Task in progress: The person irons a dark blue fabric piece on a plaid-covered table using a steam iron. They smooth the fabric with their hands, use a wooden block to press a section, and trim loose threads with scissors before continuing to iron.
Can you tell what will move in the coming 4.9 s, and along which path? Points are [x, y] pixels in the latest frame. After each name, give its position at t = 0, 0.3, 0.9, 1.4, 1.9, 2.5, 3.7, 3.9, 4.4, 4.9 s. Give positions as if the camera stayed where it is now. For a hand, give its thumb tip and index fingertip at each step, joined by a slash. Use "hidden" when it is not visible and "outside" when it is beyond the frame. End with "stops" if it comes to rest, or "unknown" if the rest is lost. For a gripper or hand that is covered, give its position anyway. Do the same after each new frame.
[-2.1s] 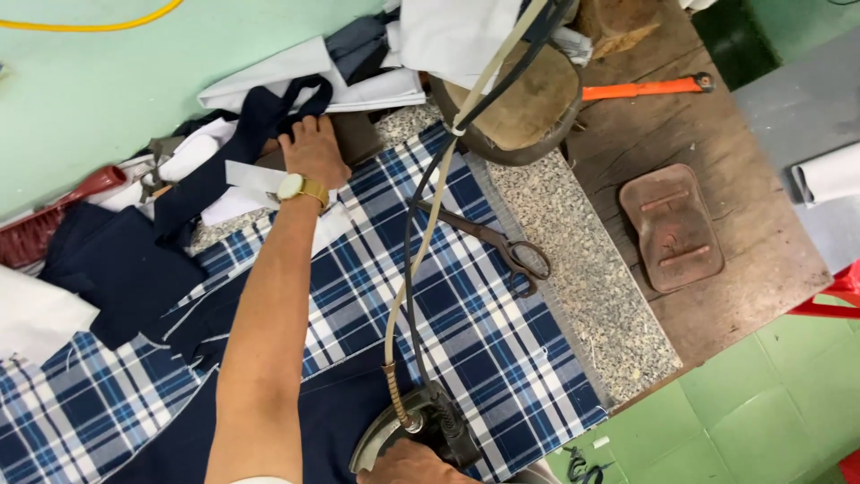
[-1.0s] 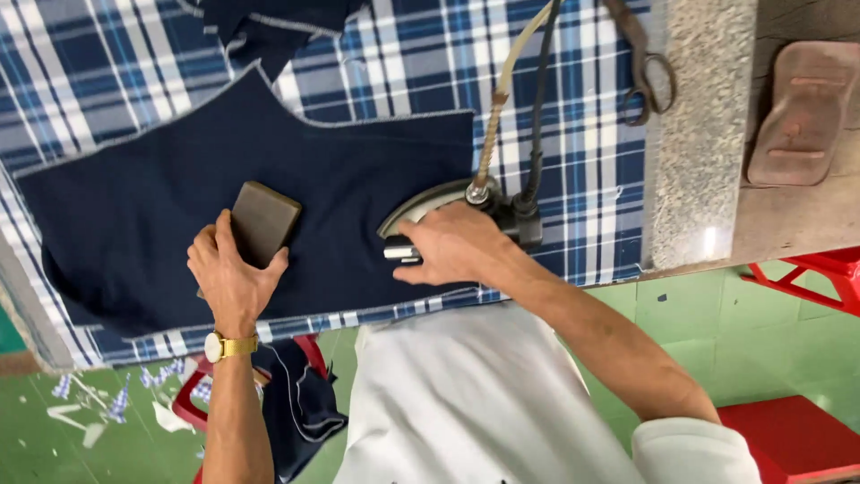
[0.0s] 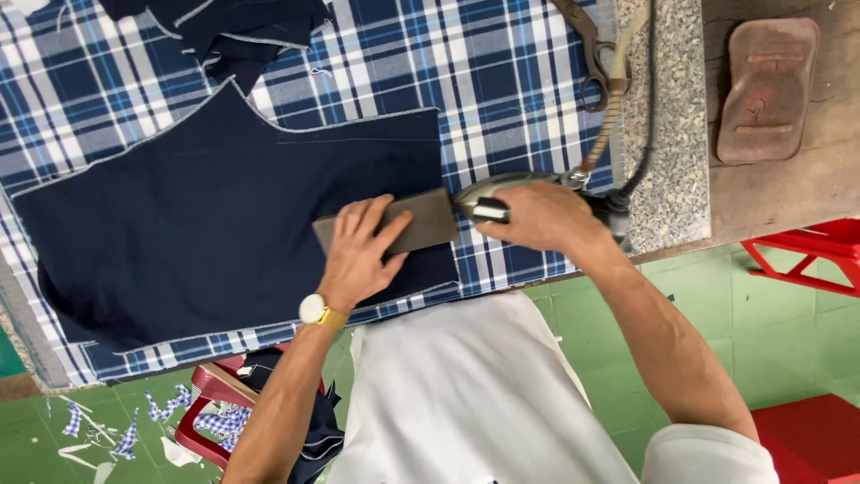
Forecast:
steam iron: [535, 208] [582, 206] [589, 204] [596, 199] [605, 176] [616, 130] [612, 58] [615, 108] [613, 169] [620, 162]
brown wooden block: [386, 226] [408, 217] [411, 216] [417, 214] [425, 218] [427, 220] [421, 219] [424, 219] [425, 220] [448, 202]
left hand: [404, 250]/[409, 214] [419, 241]/[429, 207] [421, 242]/[430, 208] [421, 241]/[431, 207] [424, 243]/[434, 206] [424, 245]/[430, 209] [425, 245]/[431, 210] [425, 245]/[431, 210] [425, 245]/[431, 212] [441, 232]/[450, 197]
right hand: [479, 228]/[503, 228] [531, 204]/[557, 208] [529, 203]/[555, 199] [532, 199]/[556, 191] [552, 148]/[577, 159] [557, 90]/[589, 76] [547, 18]/[570, 46] [550, 78]/[570, 101] [559, 136]/[580, 135] [563, 131]/[584, 123]

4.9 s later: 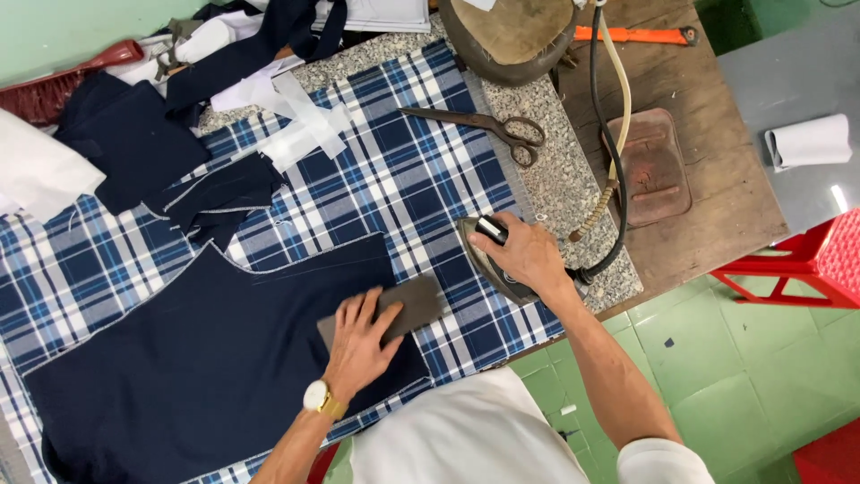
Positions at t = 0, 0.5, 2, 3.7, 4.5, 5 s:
steam iron: [508, 258] [506, 253] [474, 293] [506, 271] [469, 321] [316, 359]
brown wooden block: [380, 315] [375, 174] [367, 191] stops
large dark blue fabric piece: [215, 360] [215, 360] [146, 463] [263, 349] [233, 368] [210, 375]
left hand: [398, 332]/[398, 301] [393, 204]/[396, 188] outside/[63, 481] [321, 345]/[308, 323] outside [251, 418]/[221, 410]
right hand: [471, 235]/[493, 222] [477, 222]/[495, 215] [371, 415]/[374, 408] [517, 241]/[519, 256] [463, 299]/[470, 266] [298, 363]/[308, 325]

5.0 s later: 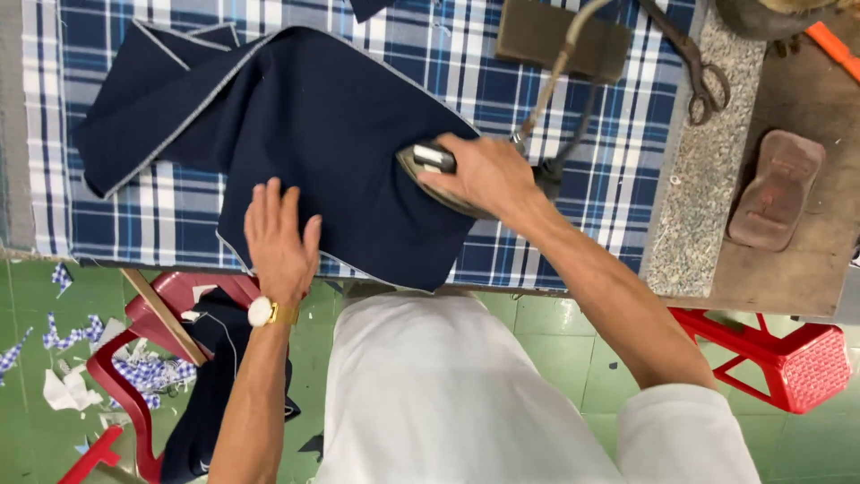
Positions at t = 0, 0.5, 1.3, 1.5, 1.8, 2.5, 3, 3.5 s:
steam iron: [470, 177] [452, 142] [453, 151] [463, 175] [490, 213] [492, 174] [427, 150] [459, 197]
large dark blue fabric piece: [289, 151] [295, 138] stops
left hand: [319, 214]/[294, 189] [312, 198]/[283, 165] stops
right hand: [421, 179]/[438, 151] [403, 179]/[418, 161] [380, 170]/[405, 166] [395, 203]/[418, 196] [436, 243]/[465, 243] [443, 187]/[478, 180] [355, 187]/[385, 172] [397, 226]/[437, 218]

